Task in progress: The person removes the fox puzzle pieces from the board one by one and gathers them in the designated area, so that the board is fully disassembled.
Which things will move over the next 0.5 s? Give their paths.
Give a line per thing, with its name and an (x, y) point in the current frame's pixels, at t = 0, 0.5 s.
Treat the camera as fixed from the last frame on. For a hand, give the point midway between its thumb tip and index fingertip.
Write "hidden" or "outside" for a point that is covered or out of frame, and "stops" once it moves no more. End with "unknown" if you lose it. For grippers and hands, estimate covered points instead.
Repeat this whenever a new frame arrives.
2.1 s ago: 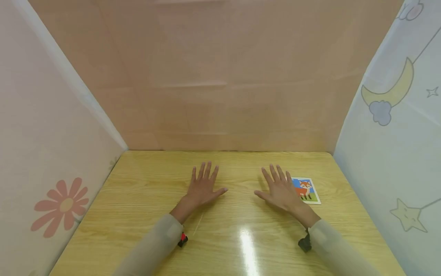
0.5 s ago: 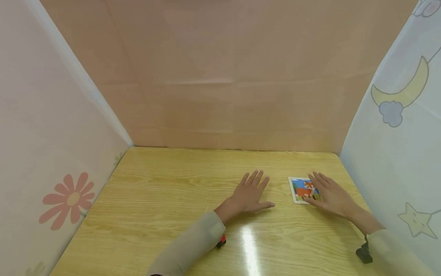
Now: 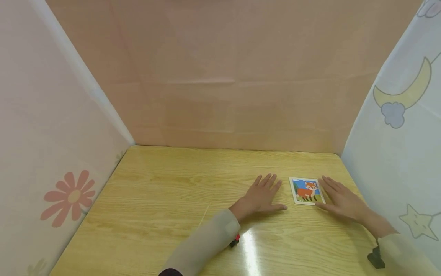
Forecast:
left hand: (289, 196) (299, 198)

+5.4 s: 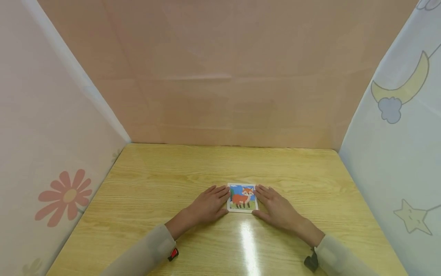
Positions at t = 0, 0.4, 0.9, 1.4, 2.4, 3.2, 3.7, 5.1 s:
right hand: (257, 204) (257, 202) (252, 193) (244, 189) (236, 192) stops

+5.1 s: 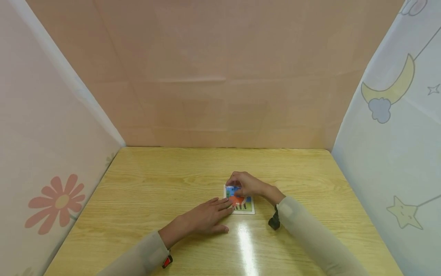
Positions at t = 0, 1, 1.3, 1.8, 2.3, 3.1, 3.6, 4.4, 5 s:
blue and green corner puzzle piece: (231, 190) (232, 190) (232, 189) (235, 189) (244, 187) (260, 187) (267, 188) (272, 190) (272, 189)
right hand: (233, 193) (234, 192) (234, 192) (239, 191) (247, 190) (264, 190) (272, 190) stops

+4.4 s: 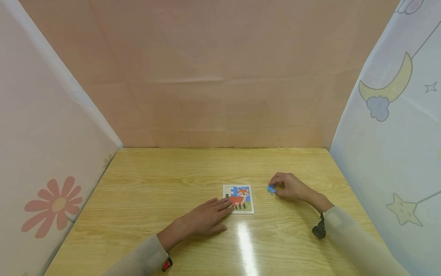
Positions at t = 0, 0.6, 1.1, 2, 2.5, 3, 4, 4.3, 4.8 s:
right hand: (276, 192) (274, 191) (260, 188) (241, 191) stops

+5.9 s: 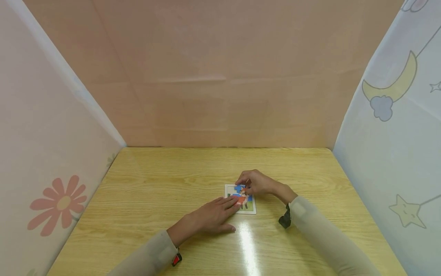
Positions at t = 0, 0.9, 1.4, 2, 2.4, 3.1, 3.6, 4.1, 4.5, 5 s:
blue puzzle piece with fox ear: (240, 189) (246, 189) (249, 189) (260, 187) (269, 187) (284, 188) stops
right hand: (244, 191) (250, 192) (253, 192) (264, 188) (274, 189) (288, 191) (292, 192) (293, 191) (293, 191) (286, 189)

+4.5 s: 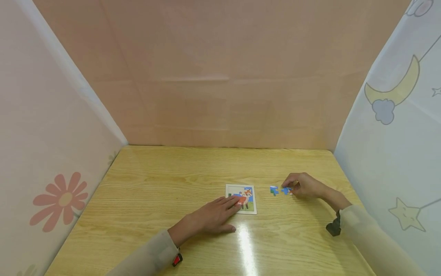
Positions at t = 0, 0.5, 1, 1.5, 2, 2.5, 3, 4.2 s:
right hand: (293, 192) (286, 190) (271, 190) (257, 192) (253, 194) stops

